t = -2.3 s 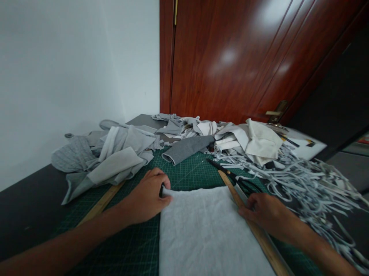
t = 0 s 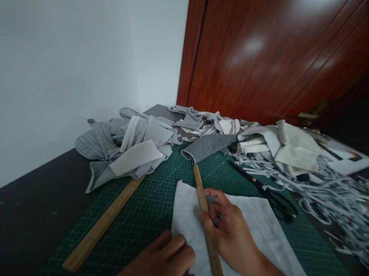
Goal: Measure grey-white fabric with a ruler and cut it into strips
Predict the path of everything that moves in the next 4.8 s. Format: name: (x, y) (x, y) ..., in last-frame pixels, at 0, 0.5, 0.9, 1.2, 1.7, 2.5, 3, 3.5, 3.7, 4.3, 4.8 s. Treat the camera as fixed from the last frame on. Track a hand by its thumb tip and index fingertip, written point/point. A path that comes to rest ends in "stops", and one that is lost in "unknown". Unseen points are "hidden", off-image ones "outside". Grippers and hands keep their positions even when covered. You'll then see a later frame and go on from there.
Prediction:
wooden ruler: (207, 221) (207, 225) (207, 224) (207, 224) (206, 220) (205, 219) (205, 220) (205, 221) (206, 222) (217, 230) (184, 232)
grey-white rectangular fabric piece: hidden hidden hidden (232, 239) (230, 234) (227, 232) (228, 233) (228, 234) (228, 235) (226, 241) (226, 241)
small light-blue tailor's chalk: (220, 216) (220, 217) (220, 218) hidden hidden hidden hidden hidden hidden (226, 211) (200, 213)
right hand: (201, 213)/(199, 196) (201, 213)/(199, 206) (203, 213)/(198, 207) (203, 214)/(197, 207) (204, 215)/(198, 207) (204, 216)/(198, 209) (205, 218)/(197, 211) (205, 216)/(198, 211) (204, 216)/(197, 212) (210, 210)/(204, 201) (184, 209)/(183, 203)

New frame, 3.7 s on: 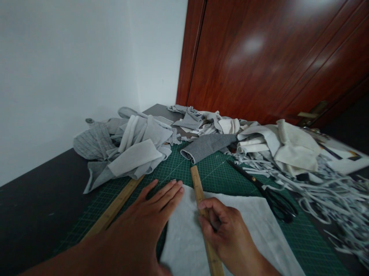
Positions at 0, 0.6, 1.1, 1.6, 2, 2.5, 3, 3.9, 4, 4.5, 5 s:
wooden ruler: (206, 222) (217, 230) (184, 231) (189, 229) (188, 228) (174, 227) stops
small light-blue tailor's chalk: hidden (226, 212) (200, 214) hidden hidden hidden hidden hidden hidden hidden (187, 203)
left hand: outside/(186, 193) outside/(188, 194) outside/(186, 194) outside/(187, 197) outside/(212, 264) outside/(187, 244) outside/(187, 246) outside/(187, 233) outside/(187, 233) outside/(188, 221) outside/(187, 221)
right hand: (204, 216)/(197, 212) (210, 210)/(204, 201) (184, 209)/(183, 203) (190, 204)/(185, 203) (202, 191)/(202, 188) (190, 207)/(185, 211) (189, 215)/(182, 209) (189, 216)/(181, 205) (189, 216)/(181, 206) (194, 215)/(185, 210) (184, 203)/(188, 201)

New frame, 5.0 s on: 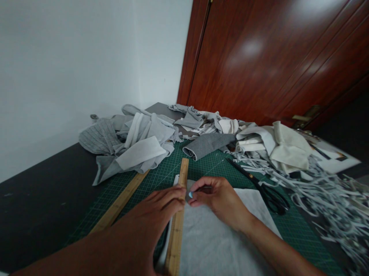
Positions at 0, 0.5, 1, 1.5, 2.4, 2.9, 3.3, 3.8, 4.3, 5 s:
wooden ruler: (178, 216) (178, 214) (178, 212) (179, 211) (179, 210) (179, 209) (179, 209) (179, 209) (178, 210) (178, 214)
small light-blue tailor's chalk: (191, 195) (190, 181) (189, 180) (189, 180) (188, 180) (186, 190) (186, 188) (189, 177) (186, 191) hidden
left hand: (176, 264)/(190, 211) (172, 218)/(185, 209) (173, 269)/(189, 209) (176, 232)/(188, 203) (175, 254)/(188, 202) (174, 253)/(189, 203) (174, 251)/(190, 203) (174, 256)/(190, 203) (172, 258)/(190, 203) outside/(186, 202)
right hand: (188, 194)/(192, 193) (190, 180)/(190, 179) (189, 181)/(189, 180) (187, 184)/(188, 181) (189, 180)/(186, 184) (189, 188)/(187, 197) (189, 187)/(187, 195) (192, 176)/(191, 183) (188, 189)/(186, 199) (189, 238)/(185, 260)

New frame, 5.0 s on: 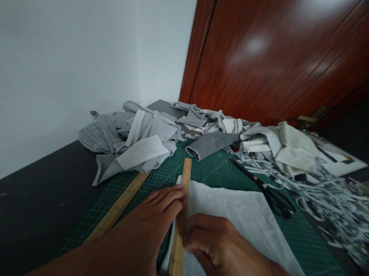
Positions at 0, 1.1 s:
right hand: (192, 242)/(189, 266) outside

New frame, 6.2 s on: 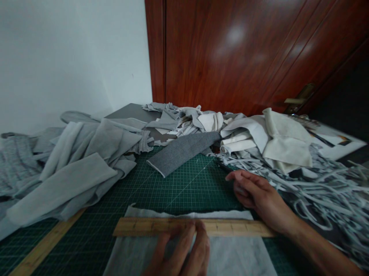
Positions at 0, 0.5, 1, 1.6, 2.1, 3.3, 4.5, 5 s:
small light-blue tailor's chalk: hidden (240, 171) (212, 196) (207, 210) (188, 208) (149, 220) (180, 218) (149, 219)
right hand: (232, 176)/(228, 184) (240, 169)/(241, 169) (207, 197)/(211, 205) (209, 211)/(206, 218) (191, 208)/(188, 221) (158, 221)/(155, 229) (191, 219)/(187, 232) (157, 221)/(155, 227)

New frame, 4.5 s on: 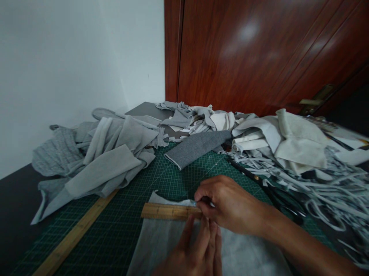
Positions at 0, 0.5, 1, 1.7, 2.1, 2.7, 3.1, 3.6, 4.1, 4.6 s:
small light-blue tailor's chalk: (195, 203) (169, 202) (191, 202) (198, 192) (194, 203) (193, 203) (200, 204) (204, 204) (212, 204) (210, 205)
left hand: (213, 253)/(219, 235) (211, 252)/(218, 236) (213, 251)/(218, 233) (212, 253)/(218, 232) (212, 251)/(219, 234) (212, 251)/(218, 235) (211, 255)/(219, 234) (211, 255)/(219, 233) (212, 256)/(219, 232) (213, 262)/(220, 233)
right hand: (206, 205)/(203, 215) (176, 204)/(174, 209) (199, 199)/(194, 207) (200, 191)/(202, 196) (200, 200)/(200, 209) (200, 202)/(201, 212) (207, 201)/(209, 216) (210, 204)/(209, 214) (214, 202)/(216, 212) (216, 202)/(217, 212)

